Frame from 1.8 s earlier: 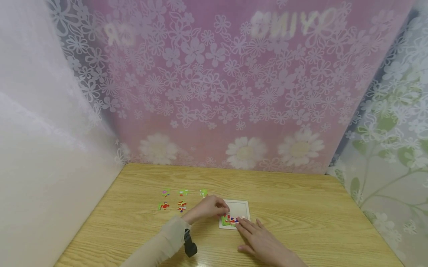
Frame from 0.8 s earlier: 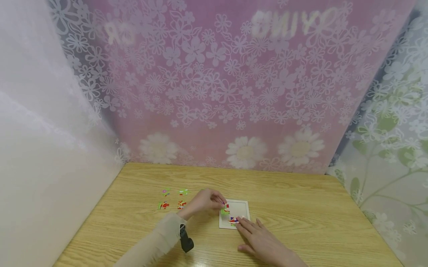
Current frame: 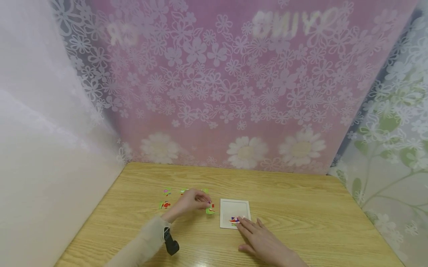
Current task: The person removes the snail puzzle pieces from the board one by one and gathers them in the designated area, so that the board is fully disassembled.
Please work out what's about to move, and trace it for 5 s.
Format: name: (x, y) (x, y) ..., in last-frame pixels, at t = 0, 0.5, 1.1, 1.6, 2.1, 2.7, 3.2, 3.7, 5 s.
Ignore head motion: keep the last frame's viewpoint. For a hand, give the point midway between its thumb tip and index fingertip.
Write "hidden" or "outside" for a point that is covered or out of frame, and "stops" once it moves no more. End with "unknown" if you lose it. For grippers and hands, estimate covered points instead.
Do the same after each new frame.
green and red corner puzzle piece: (211, 208) (193, 210) (171, 210) (162, 217) stops
left hand: (215, 203) (198, 204) (177, 204) (169, 210) (167, 216) (165, 215) (166, 191) (187, 186) (233, 205)

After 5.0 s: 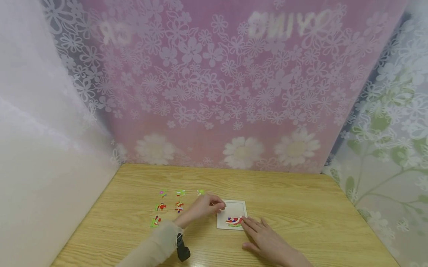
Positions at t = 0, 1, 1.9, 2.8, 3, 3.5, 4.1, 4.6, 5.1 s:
red, white and blue striped puzzle piece: (233, 221) (233, 221) (232, 221) (227, 213) (225, 212) (211, 210) (188, 209) (178, 213) (178, 220)
left hand: (229, 206) (236, 214) (239, 217) (232, 209) (229, 208) (216, 206) (193, 204) (183, 209) (183, 217)

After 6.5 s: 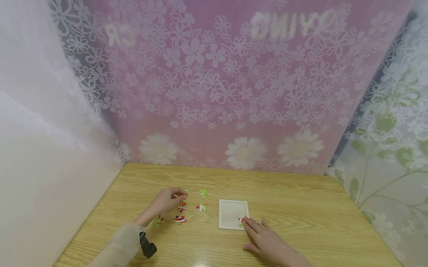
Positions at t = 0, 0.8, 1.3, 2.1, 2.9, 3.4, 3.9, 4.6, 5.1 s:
green, red and white corner puzzle piece: (241, 221) (241, 221) (241, 221) (243, 222) (243, 221) (243, 221) (243, 217) (232, 211) (214, 207)
left hand: (192, 196) (221, 192) (237, 198) (248, 213) (250, 212) (249, 214) (247, 213) (236, 206) (218, 201)

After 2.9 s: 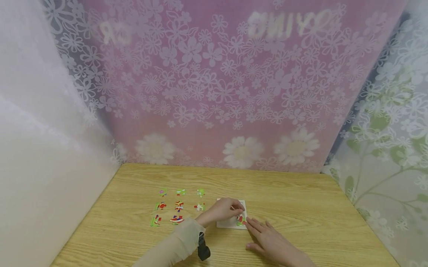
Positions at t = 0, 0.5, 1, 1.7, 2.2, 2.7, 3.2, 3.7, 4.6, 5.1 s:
green, red and white corner puzzle piece: (241, 220) (241, 220) (240, 216) (229, 210) (211, 207) (202, 211) (200, 218) stops
left hand: (248, 211) (246, 213) (244, 212) (234, 205) (216, 201) (207, 205) (205, 212) (205, 216) stops

